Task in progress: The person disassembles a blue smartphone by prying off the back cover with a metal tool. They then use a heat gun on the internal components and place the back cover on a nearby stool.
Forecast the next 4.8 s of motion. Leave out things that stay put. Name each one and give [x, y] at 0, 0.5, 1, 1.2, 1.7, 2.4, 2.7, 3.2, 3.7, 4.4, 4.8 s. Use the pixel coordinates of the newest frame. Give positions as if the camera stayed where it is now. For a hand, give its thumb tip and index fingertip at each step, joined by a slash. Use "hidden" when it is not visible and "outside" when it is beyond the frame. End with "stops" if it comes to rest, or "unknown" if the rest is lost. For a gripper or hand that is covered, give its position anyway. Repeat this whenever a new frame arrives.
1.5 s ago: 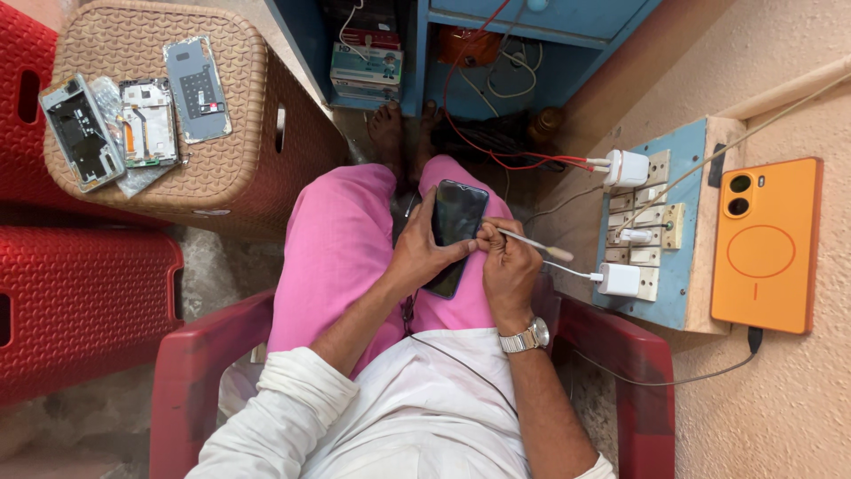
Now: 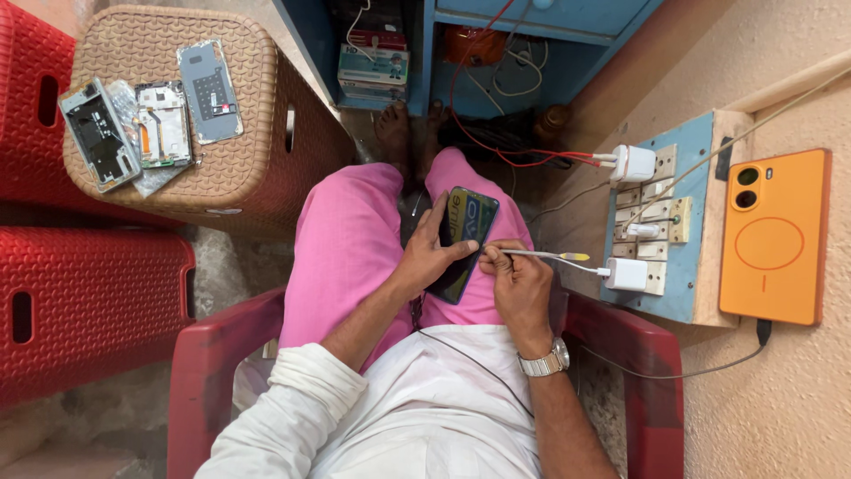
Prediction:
blue smartphone body: [461, 242] [462, 246] [459, 244] [460, 241] [452, 231] [452, 228] [453, 228] [453, 228] [451, 228] [454, 252] [455, 254]
metal pry tool: [535, 253] [537, 265] [508, 284] [501, 292] [550, 305] [540, 314] [539, 316] [533, 319] [519, 323] [553, 253] [552, 255]
left hand: [475, 247]/[445, 191] [486, 246]/[444, 191] [482, 240]/[443, 187] [481, 239]/[442, 187] [474, 215]/[440, 193] [479, 216]/[427, 192] [479, 216]/[426, 191] [479, 220]/[428, 189] [477, 219]/[430, 184] [480, 257]/[449, 196] [481, 262]/[449, 196]
right hand: [492, 246]/[488, 246] [490, 255]/[486, 253] [471, 278]/[470, 284] [464, 292]/[465, 293] [496, 293]/[489, 289] [495, 289]/[491, 280] [493, 289]/[491, 281] [489, 291]/[490, 282] [477, 294]/[479, 285] [512, 229]/[508, 223] [509, 234]/[503, 232]

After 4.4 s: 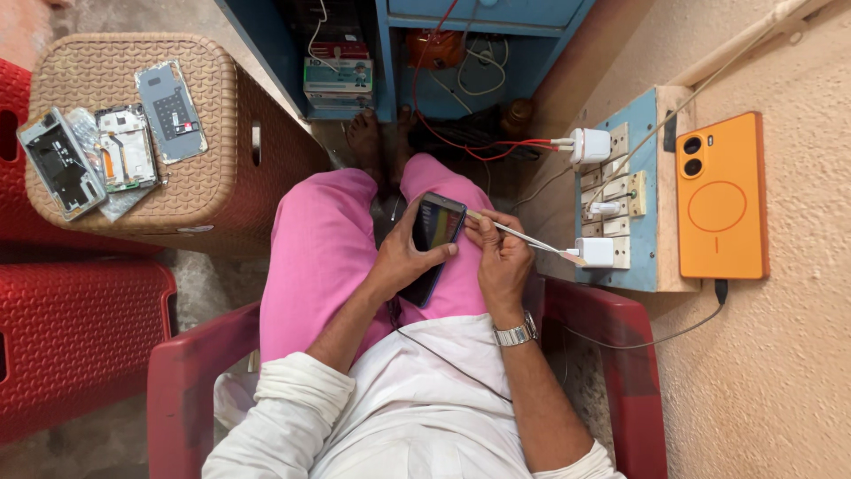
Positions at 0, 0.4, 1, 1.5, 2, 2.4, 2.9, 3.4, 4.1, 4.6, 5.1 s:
blue smartphone body: [431, 247] [432, 249] [437, 249] [434, 248] [437, 246] [432, 251] [434, 252] [438, 251] [427, 242] [415, 219] [395, 278]
metal pry tool: [525, 238] [524, 240] [513, 242] [525, 217] [541, 225] [530, 242] [533, 251] [526, 251] [521, 271] [461, 300] [460, 299]
left hand: [455, 249]/[421, 193] [457, 254]/[421, 193] [462, 253]/[416, 194] [456, 261]/[412, 192] [457, 268]/[434, 192] [455, 262]/[433, 196] [456, 264]/[430, 196] [459, 266]/[426, 191] [433, 215]/[444, 206] [406, 206]/[399, 189] [374, 264]/[379, 264]
right hand: [484, 219]/[480, 214] [481, 224]/[476, 223] [474, 222]/[472, 218] [480, 209]/[476, 210] [507, 212]/[503, 209] [495, 231]/[491, 228] [484, 232]/[483, 230] [480, 230]/[479, 227] [472, 252]/[468, 241] [433, 277]/[444, 249] [440, 276]/[435, 259]

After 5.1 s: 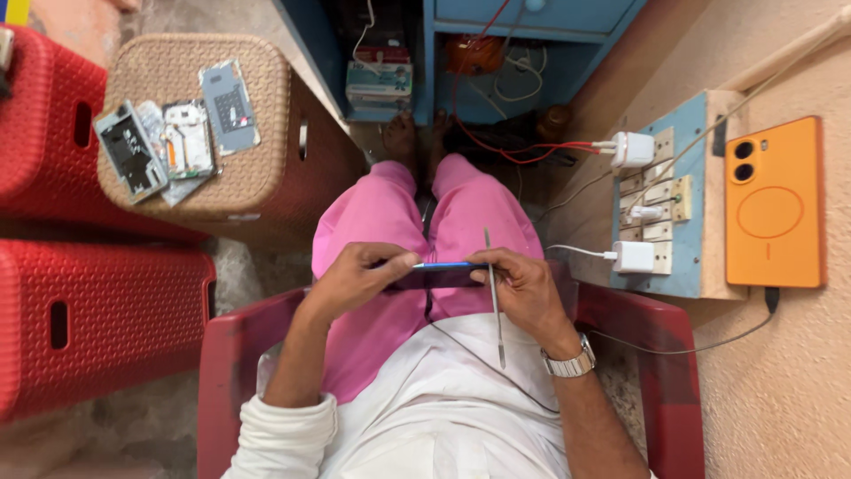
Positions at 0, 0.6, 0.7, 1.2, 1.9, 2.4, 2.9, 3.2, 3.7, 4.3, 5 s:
blue smartphone body: [432, 274] [445, 302] [449, 303] [455, 309] [453, 331] [448, 351] [429, 341] [415, 353] stops
metal pry tool: [495, 298] [586, 293] [587, 306] [587, 313] [562, 318] [542, 337] [560, 309] [537, 308] [535, 342] [527, 339] [522, 316]
left hand: [413, 258]/[417, 260] [452, 309]/[447, 300] [454, 310]/[446, 303] [459, 317]/[457, 302] [453, 352]/[448, 328] [428, 373]/[435, 351] [435, 359]/[443, 323] [416, 339]/[441, 338] [411, 311]/[446, 349] [404, 325]/[440, 351] [396, 326]/[402, 357]
right hand: [476, 275]/[472, 257] [530, 278]/[516, 262] [526, 291]/[519, 278] [517, 310]/[515, 299] [495, 323]/[492, 319] [479, 339]/[478, 333] [498, 316]/[492, 311] [468, 321]/[462, 315] [461, 332]/[462, 325] [458, 331]/[460, 324] [457, 320]/[457, 320]

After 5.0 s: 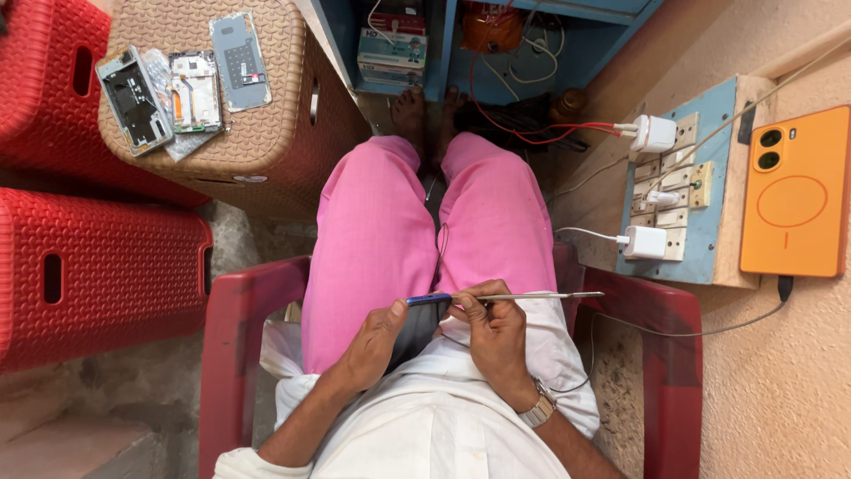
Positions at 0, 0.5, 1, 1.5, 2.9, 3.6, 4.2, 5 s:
blue smartphone body: [415, 329] [398, 316] [400, 299] [397, 296] [436, 271] [446, 272] [447, 275] [448, 294]
metal pry tool: [528, 295] [520, 270] [513, 249] [489, 248] [536, 274] [549, 295] [544, 305] [552, 292]
left hand: [401, 298]/[404, 330] [393, 281]/[396, 281] [427, 282]/[407, 231] [409, 261]/[399, 239] [460, 288]/[442, 195] [465, 303]/[454, 223] [461, 307]/[465, 229] [457, 333]/[500, 266]
right hand: [463, 296]/[463, 296] [465, 279]/[460, 278] [452, 251]/[447, 252] [431, 262]/[429, 264] [474, 259]/[459, 241] [485, 287]/[473, 262] [483, 292]/[472, 269] [497, 293]/[482, 274]

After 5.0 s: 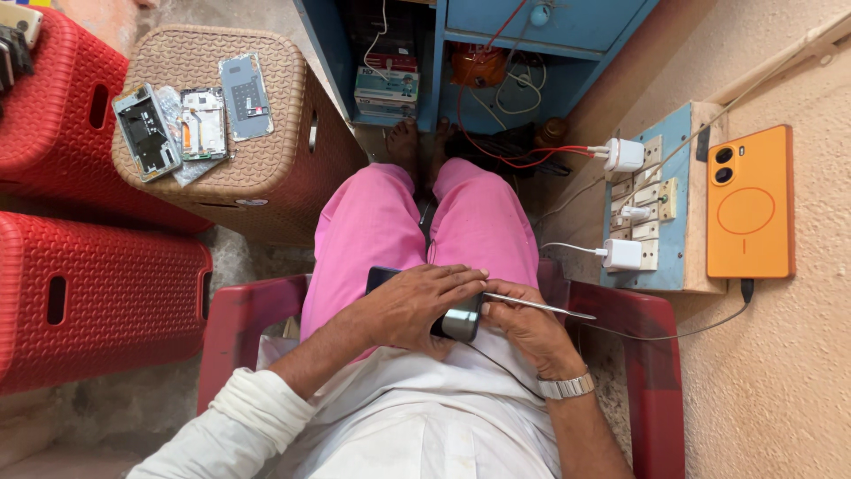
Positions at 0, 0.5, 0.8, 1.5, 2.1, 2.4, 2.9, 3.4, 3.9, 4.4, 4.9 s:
blue smartphone body: [439, 309] [444, 313] [439, 315] [416, 299] [418, 288] [407, 268] [400, 264] [386, 266] [400, 261] [411, 257] [419, 257]
blue phone back cover: hidden hidden hidden hidden hidden [421, 263] [425, 257] [437, 248] [480, 240] [493, 261] [501, 263]
metal pry tool: [539, 305] [543, 314] [534, 310] [536, 313] [524, 319] [502, 341] [503, 340] [506, 315] [566, 322] [583, 323] [575, 319]
left hand: [448, 346]/[487, 279] [448, 356]/[490, 283] [439, 355]/[477, 285] [435, 355]/[486, 291] [385, 293]/[322, 248] [431, 263]/[356, 230] [415, 272]/[376, 218] [372, 265]/[398, 246] [385, 266]/[421, 208] [375, 221]/[431, 203] [394, 229]/[444, 207]
right hand: [486, 307]/[472, 289] [492, 304]/[475, 291] [487, 308]/[469, 293] [483, 305]/[467, 289] [472, 304]/[462, 290] [448, 318]/[446, 289] [450, 317]/[447, 289] [465, 303]/[466, 280] [511, 299]/[512, 273] [536, 297]/[535, 280] [552, 284]/[560, 264]

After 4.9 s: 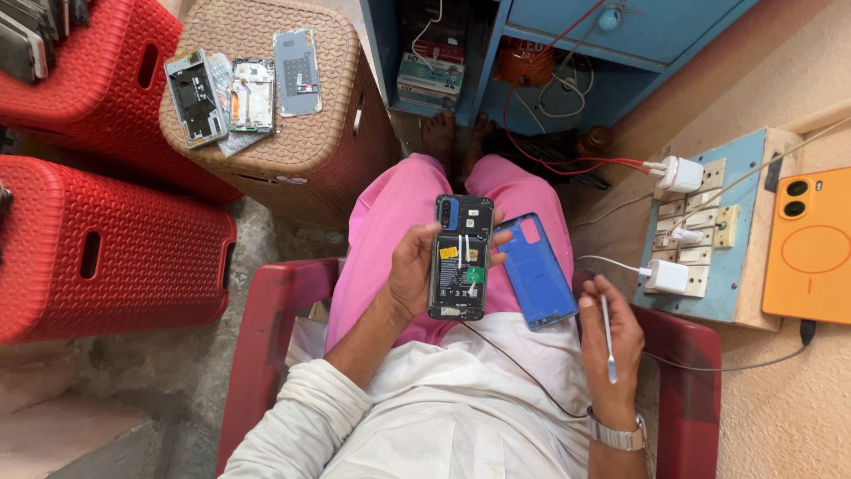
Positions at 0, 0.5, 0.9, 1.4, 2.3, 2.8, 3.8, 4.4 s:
blue smartphone body: [460, 257] [497, 261] [516, 265] [547, 263] [582, 261] [570, 267] [495, 211] [473, 205]
blue phone back cover: [535, 270] [535, 270] [535, 270] [506, 242] [295, 62] [244, 105] [243, 93] [243, 93]
metal pry tool: [608, 338] [640, 318] [566, 281] [600, 278] [635, 269] [622, 266] [557, 210] outside
left hand: [440, 227]/[491, 210] [484, 268]/[532, 214] [506, 268]/[545, 226] [509, 259]/[482, 250] [267, 33]/[270, 34] [230, 70]/[215, 67] [503, 191]/[517, 176] [478, 182]/[504, 184]
right hand: [587, 300]/[597, 279] [595, 297]/[570, 300] [538, 293]/[527, 288] [570, 289]/[560, 283] [606, 286]/[595, 281] [593, 288]/[583, 285] [546, 238]/[534, 230] outside

